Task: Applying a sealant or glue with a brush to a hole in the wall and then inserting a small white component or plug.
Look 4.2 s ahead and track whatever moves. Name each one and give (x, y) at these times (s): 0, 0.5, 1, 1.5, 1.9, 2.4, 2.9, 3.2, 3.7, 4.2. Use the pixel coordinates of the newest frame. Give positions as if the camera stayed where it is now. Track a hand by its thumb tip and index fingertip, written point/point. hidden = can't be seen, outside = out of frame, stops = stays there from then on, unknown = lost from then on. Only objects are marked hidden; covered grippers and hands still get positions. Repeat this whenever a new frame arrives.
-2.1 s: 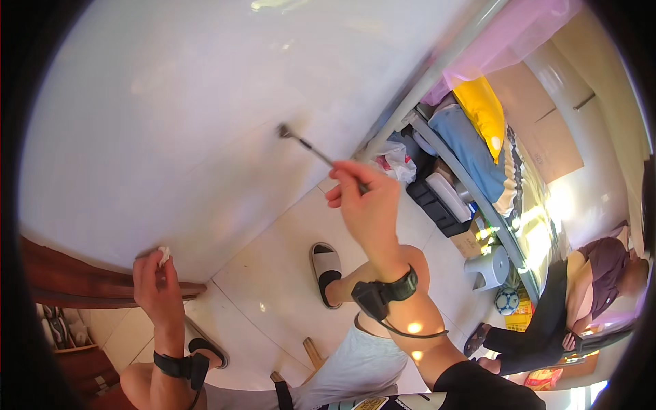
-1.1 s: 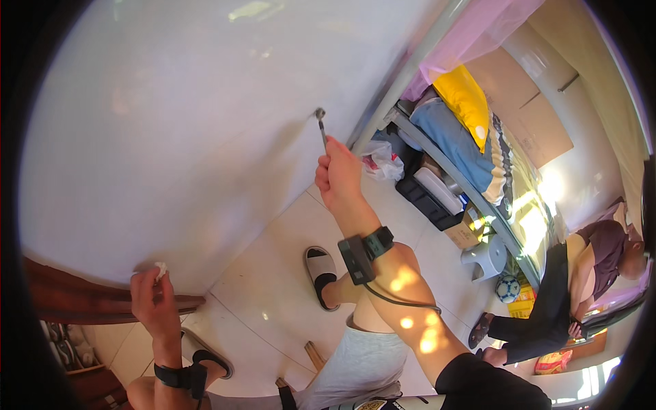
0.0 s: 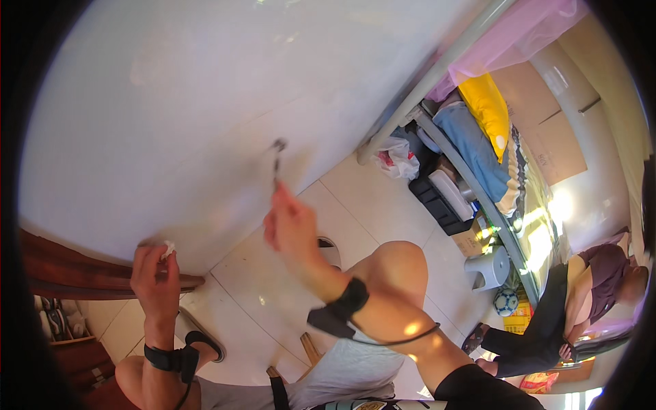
thin metal tool with a small head: (277, 172) (244, 199) (223, 229) (164, 266) (203, 240) (195, 240) (231, 208) (226, 216) (265, 184) (273, 184)
small crumpled white wad: (169, 248) (175, 244) (188, 254) (184, 254) (182, 255) (193, 269) (204, 281) (157, 252) (156, 251) (151, 244)
left hand: (169, 254)/(165, 248) (175, 252)/(172, 244) (187, 257)/(182, 248) (247, 296)/(250, 290) (185, 261)/(179, 250) (195, 286)/(196, 285) (205, 289)/(205, 284) (161, 257)/(155, 247) (159, 255)/(154, 246) (151, 249)/(146, 241)
right hand: (275, 194)/(265, 188) (247, 227)/(244, 208) (248, 245)/(239, 223) (212, 281)/(186, 271) (244, 249)/(236, 245) (232, 251)/(222, 249) (273, 226)/(267, 217) (264, 230)/(255, 223) (302, 203)/(294, 192) (302, 191)/(296, 188)

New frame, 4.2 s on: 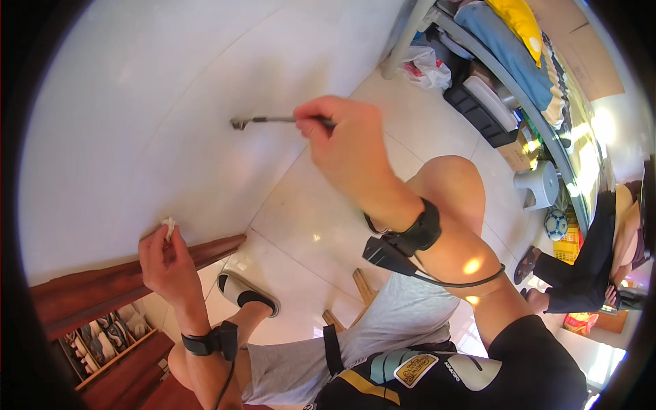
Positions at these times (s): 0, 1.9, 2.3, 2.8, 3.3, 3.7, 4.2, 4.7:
thin metal tool with a small head: (273, 119) (317, 63) (330, 49) (354, 33) (348, 42) (234, 189) (216, 221) (212, 219)
left hand: (171, 231)/(163, 226) (174, 235)/(165, 230) (172, 237)/(164, 234) (171, 238)/(163, 233) (173, 229)/(166, 224) (180, 230)/(174, 225) (265, 256)/(268, 247) (259, 271)/(261, 255)
right hand: (309, 118)/(302, 116) (343, 76)/(332, 69) (350, 69)/(343, 63) (373, 42)/(360, 40) (355, 51)/(347, 51) (266, 206)/(254, 195) (255, 242)/(236, 223) (252, 245)/(231, 225)

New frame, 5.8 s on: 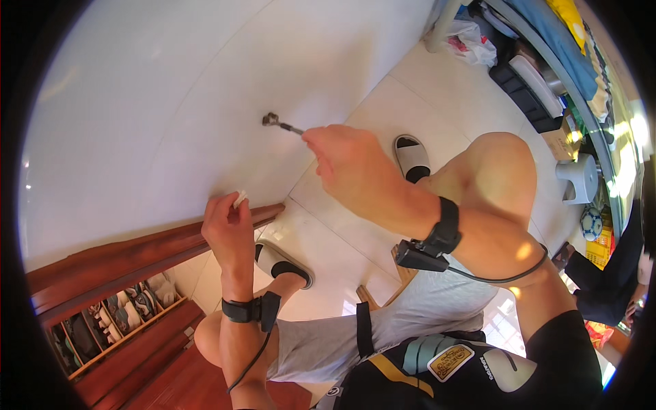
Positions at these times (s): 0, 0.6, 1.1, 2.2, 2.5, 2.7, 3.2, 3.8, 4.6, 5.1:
thin metal tool with a small head: (292, 129) (312, 93) (324, 88) (361, 39) (367, 33) (383, 4) (398, 10) (288, 122) (245, 212) (279, 174)
small crumpled white wad: (240, 199) (237, 193) (259, 196) (237, 195) (232, 193) (231, 192) (217, 194) (284, 206) hidden hidden
left hand: (245, 203)/(237, 194) (242, 199)/(236, 192) (260, 201)/(255, 191) (239, 198)/(235, 191) (234, 197)/(228, 189) (235, 198)/(228, 190) (222, 198)/(217, 191) (286, 213)/(282, 203) (330, 240)/(331, 226) (320, 249)/(322, 243)
right hand: (327, 158)/(321, 149) (335, 116)/(327, 111) (338, 96)/(337, 82) (364, 59)/(378, 56) (376, 58)/(383, 54) (391, 29)/(395, 30) (409, 11)/(401, 12) (324, 141)/(308, 134) (289, 230)/(264, 222) (295, 186)/(287, 190)

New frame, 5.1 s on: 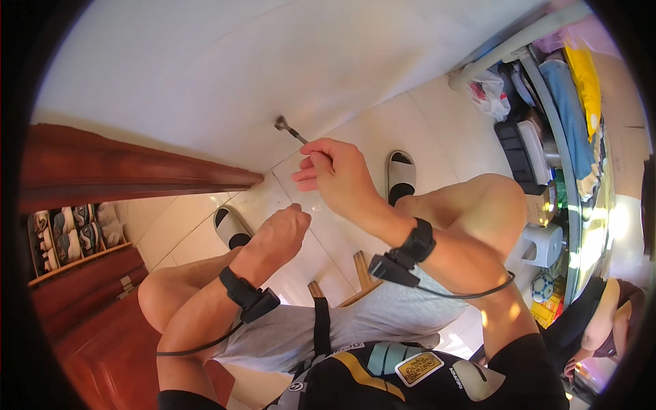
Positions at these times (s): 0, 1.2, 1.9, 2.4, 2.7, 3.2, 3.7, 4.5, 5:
thin metal tool with a small head: (298, 137) (380, 83) (434, 61) (408, 66) (434, 59) (422, 61) (454, 57) (427, 56) (426, 63)
small crumpled white wad: hidden hidden (238, 132) (245, 140) (226, 126) (225, 133) (237, 132) (236, 139) (244, 136)
left hand: (297, 230)/(301, 225) (295, 232)/(299, 228) (241, 137)/(237, 125) (247, 143)/(241, 130) (231, 131)/(224, 118) (227, 137)/(221, 124) (237, 139)/(232, 126) (240, 145)/(236, 133) (245, 144)/(242, 132)
right hand: (312, 155)/(298, 156) (399, 94)/(383, 90) (452, 72)/(435, 67) (434, 72)/(422, 69) (453, 66)/(444, 62) (447, 67)/(435, 62) (458, 61)/(445, 57) (442, 69)/(433, 68) (435, 76)/(430, 67)

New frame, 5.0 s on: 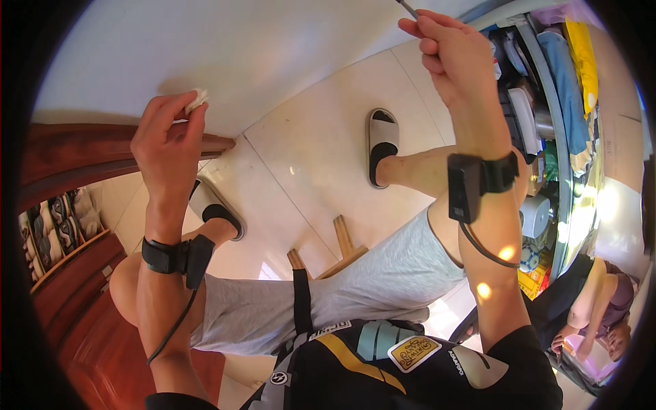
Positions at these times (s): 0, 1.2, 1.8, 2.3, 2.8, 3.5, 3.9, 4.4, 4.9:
thin metal tool with a small head: (408, 8) (416, 1) (285, 65) (240, 105) (188, 136) (224, 121) (217, 124) (267, 93) (294, 77)
small crumpled white wad: (198, 99) (186, 98) (260, 131) hidden hidden hidden hidden (224, 136) (204, 111)
left hand: (199, 108)/(194, 95) (190, 106)/(187, 93) (247, 153)/(255, 138) (291, 205)/(300, 192) (290, 209)/(296, 196) (262, 185)/(266, 172) (264, 194)/(270, 183) (222, 148)/(225, 138) (206, 118)/(205, 106)
right hand: (418, 21)/(413, 14) (420, 8)/(415, 9) (297, 99)/(280, 77) (261, 135)/(242, 116) (220, 155)/(203, 151) (250, 140)/(241, 125) (244, 153)/(231, 133) (280, 117)/(288, 118) (301, 99)/(311, 106)

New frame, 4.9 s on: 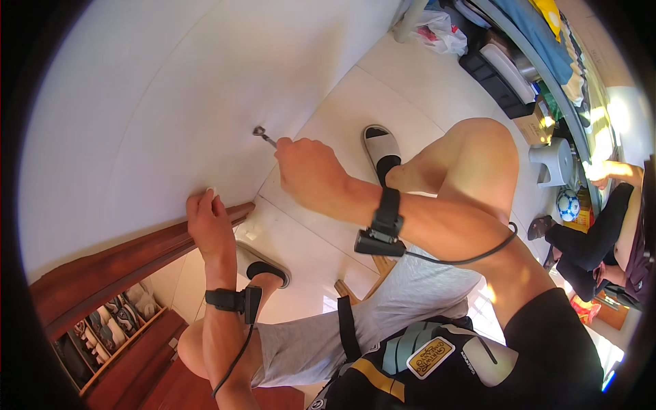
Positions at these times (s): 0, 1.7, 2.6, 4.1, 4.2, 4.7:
thin metal tool with a small head: (271, 141) (276, 134) (277, 130) (276, 131) (269, 134) (278, 127)
small crumpled white wad: (212, 192) (234, 190) (242, 194) stops
left hand: (216, 197)/(211, 187) (236, 197)/(232, 188) (243, 200)/(239, 190) (246, 200)/(243, 192) stops
right hand: (284, 158)/(296, 160) (280, 152)/(291, 160) (282, 145)/(283, 163) (282, 146)/(275, 158) stops

